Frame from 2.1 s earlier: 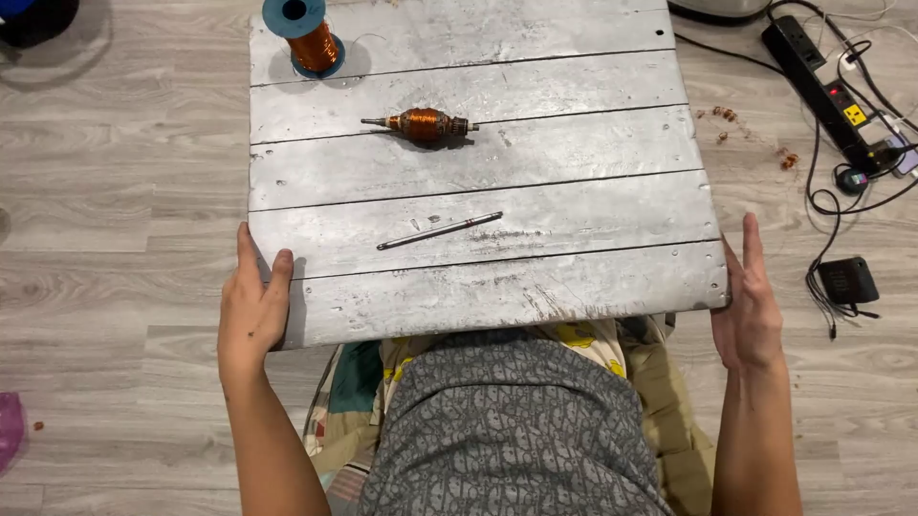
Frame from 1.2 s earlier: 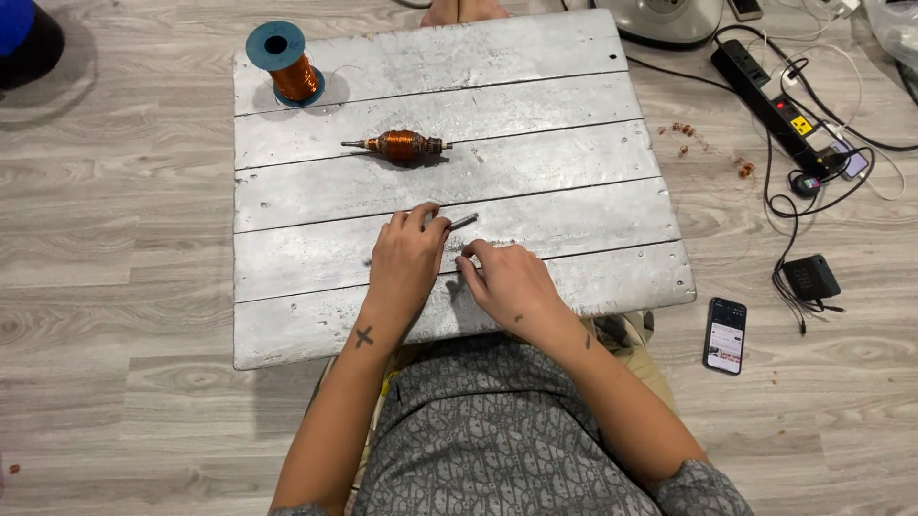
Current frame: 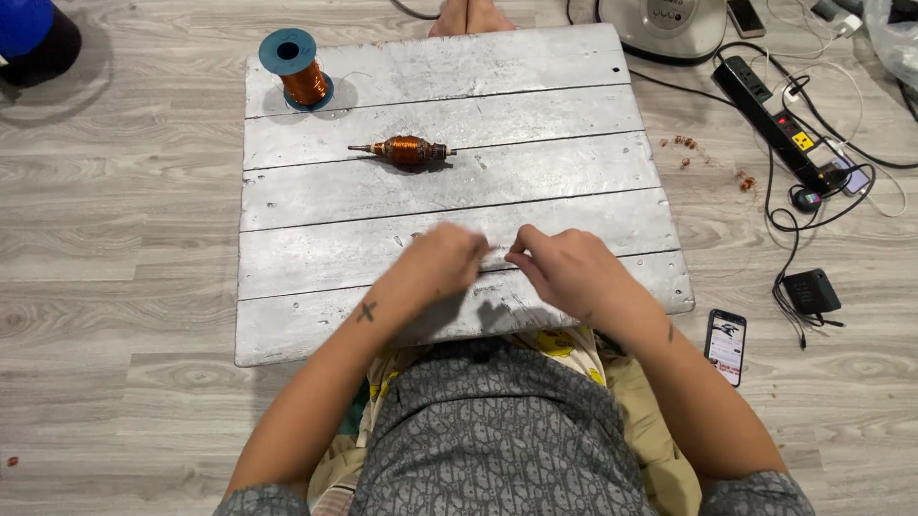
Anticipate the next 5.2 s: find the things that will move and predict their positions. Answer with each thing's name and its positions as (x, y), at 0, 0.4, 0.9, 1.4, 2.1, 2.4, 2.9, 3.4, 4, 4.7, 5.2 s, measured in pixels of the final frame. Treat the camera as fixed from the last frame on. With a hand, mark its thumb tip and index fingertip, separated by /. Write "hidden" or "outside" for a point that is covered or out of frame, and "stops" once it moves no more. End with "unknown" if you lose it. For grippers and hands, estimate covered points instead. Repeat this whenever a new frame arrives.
thin silver pen-like rod with a small copper wire coil: hidden hidden (501, 218) (498, 195) (491, 264) (453, 188) (475, 213) (481, 247) (485, 262) (484, 243) (475, 209)
left hand: (481, 263)/(478, 263) (493, 245)/(494, 253) (490, 222)/(487, 251) (486, 203)/(488, 228) (472, 265)/(468, 291) (443, 195)/(447, 216) (464, 219)/(454, 244) (469, 249)/(455, 272) (470, 266)/(452, 289) (474, 253)/(481, 264) (472, 211)/(468, 216)
right hand: (522, 259)/(525, 252) (518, 218)/(517, 217) (515, 227)/(517, 229) (506, 226)/(504, 233) (496, 220)/(498, 223) (488, 225)/(486, 229) (496, 232)/(494, 233) (497, 225)/(495, 224) (502, 236)/(499, 238) (511, 204)/(510, 204) (504, 237)/(500, 237)

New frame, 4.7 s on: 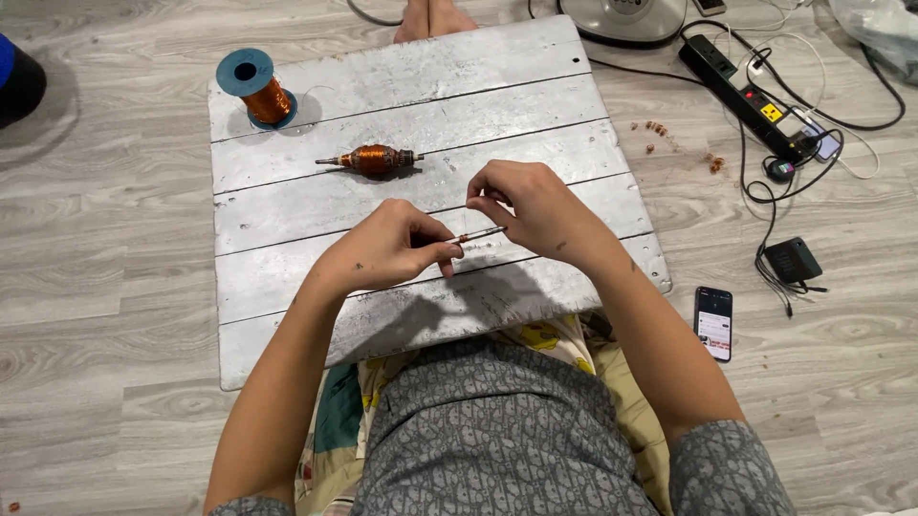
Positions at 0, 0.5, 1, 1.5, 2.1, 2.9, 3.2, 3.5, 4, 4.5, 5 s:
thin silver pen-like rod with a small copper wire coil: (453, 241) (444, 208) (441, 197) (459, 252) (455, 259) (451, 241) (443, 203) (465, 274) (458, 235) (440, 205) (464, 269)
left hand: (445, 252)/(454, 262) (441, 210)/(439, 215) (440, 198)/(433, 200) (453, 249)/(450, 254) (441, 257)/(450, 266) (444, 246)/(444, 256) (438, 202)/(432, 219) (454, 273)/(457, 284) (448, 236)/(450, 252) (433, 215)/(436, 223) (445, 271)/(449, 287)
right hand: (479, 200)/(477, 200) (476, 233)/(471, 233) (481, 223)/(471, 215) (482, 196)/(482, 195) (478, 206)/(475, 208) (464, 231)/(466, 228) (472, 250)/(468, 247) (480, 220)/(479, 220) (472, 242)/(469, 239) (469, 251)/(465, 252) (472, 207)/(475, 207)

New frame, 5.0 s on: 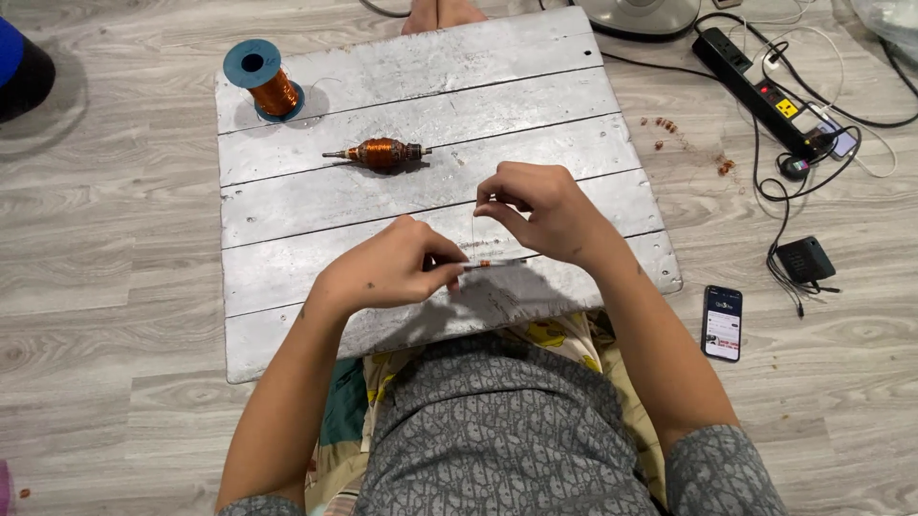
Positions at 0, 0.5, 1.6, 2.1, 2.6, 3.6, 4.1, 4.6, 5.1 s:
thin silver pen-like rod with a small copper wire coil: (469, 265) (440, 211) (389, 224) (236, 239) (239, 246) (237, 244) (239, 245) (232, 238) (223, 239)
left hand: (450, 267)/(454, 283) (423, 214)/(429, 234) (397, 232)/(389, 248) (243, 249)/(238, 252) (241, 254)/(241, 276) (240, 253)/(242, 271) (241, 252)/(242, 272) (233, 247)/(232, 263) (229, 248)/(229, 267)
right hand: (478, 202)/(481, 203) (479, 256)/(476, 255) (492, 236)/(483, 222) (630, 185)/(638, 164) (624, 197)/(634, 164) (653, 261)/(638, 264) (560, 360)/(562, 357) (557, 373)/(558, 371) (584, 308)/(587, 304)

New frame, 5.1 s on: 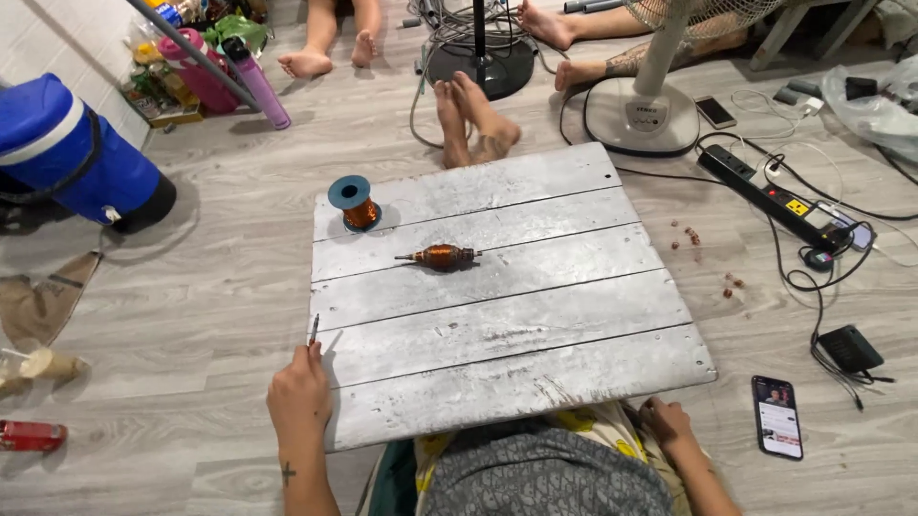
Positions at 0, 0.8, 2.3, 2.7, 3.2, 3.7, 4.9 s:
thin silver pen-like rod with a small copper wire coil: (311, 341) (322, 335) (504, 395) (516, 381) (504, 375) (513, 381) (521, 398)
left hand: (316, 348)/(313, 365) (323, 344)/(319, 358) (508, 400)/(496, 408) (519, 388)/(511, 383) (505, 381)/(497, 382) (514, 388)/(500, 393) (525, 407)/(515, 408)
right hand: (638, 409)/(642, 406) (710, 363)/(699, 340) (542, 409)/(548, 399) (555, 416)/(551, 402) (531, 397)/(551, 315) (531, 393)/(529, 395) (536, 403)/(531, 401)

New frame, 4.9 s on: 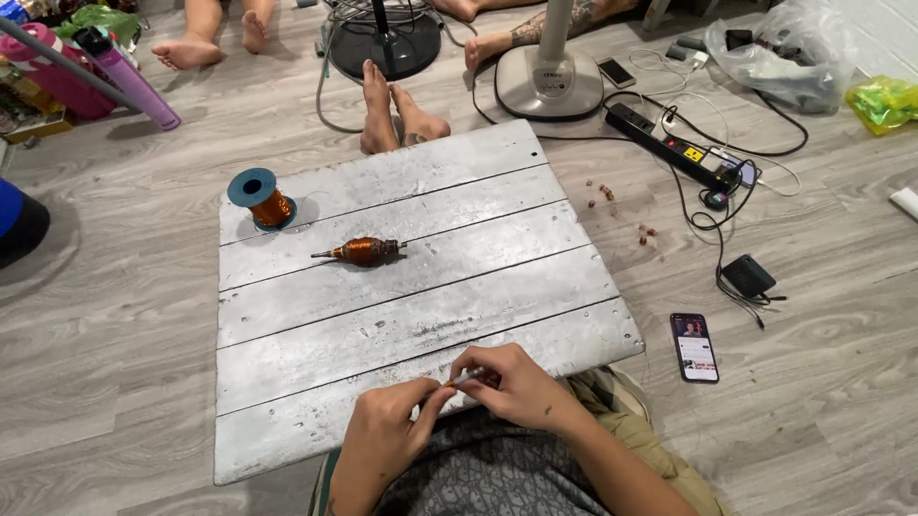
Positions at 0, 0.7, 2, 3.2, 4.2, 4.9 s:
thin silver pen-like rod with a small copper wire coil: (446, 384) (440, 330) (409, 302) (449, 309) (470, 354) (472, 368)
left hand: (449, 394)/(440, 396) (439, 336)/(433, 345) (408, 306)/(413, 308) (449, 316)/(447, 325) (460, 354)/(464, 367) (462, 369)/(464, 382)
right hand: (463, 387)/(457, 385) (461, 345)/(465, 339) (439, 315)/(434, 317) (462, 306)/(458, 308) (477, 307)/(471, 305) (479, 321)/(473, 318)

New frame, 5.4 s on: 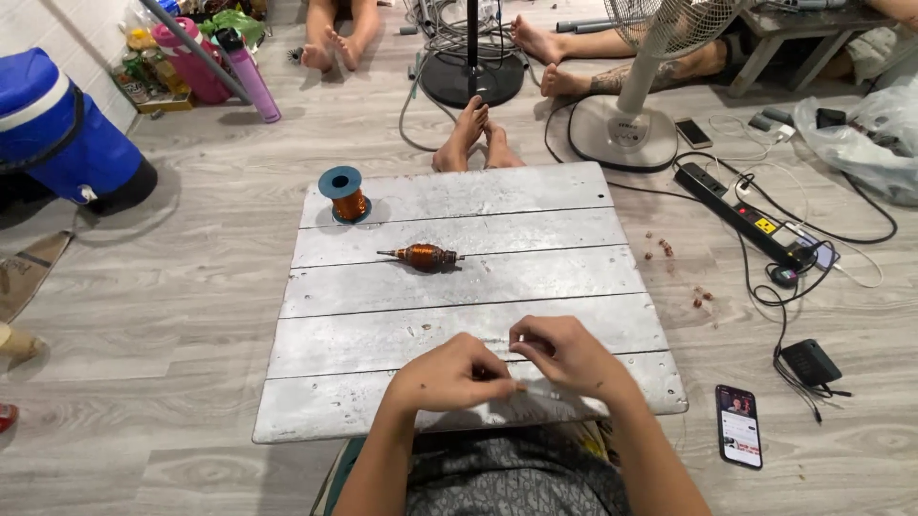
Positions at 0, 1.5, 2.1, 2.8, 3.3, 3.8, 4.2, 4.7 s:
thin silver pen-like rod with a small copper wire coil: (516, 387) (470, 311) (477, 335) (486, 394) (480, 374) (481, 329) (472, 319) (482, 392)
left hand: (511, 383)/(506, 400) (463, 314)/(467, 331) (475, 338)/(476, 355) (476, 388)/(480, 405) (482, 367)/(478, 383) (479, 331)/(479, 349) (465, 323)/(469, 338) (481, 393)/(478, 403)
right hand: (516, 343)/(512, 344) (507, 338)/(504, 340) (500, 330)/(496, 331) (497, 346)/(501, 349) (496, 340)/(497, 344) (498, 339)/(495, 339) (502, 348)/(500, 348) (503, 351)/(503, 353)

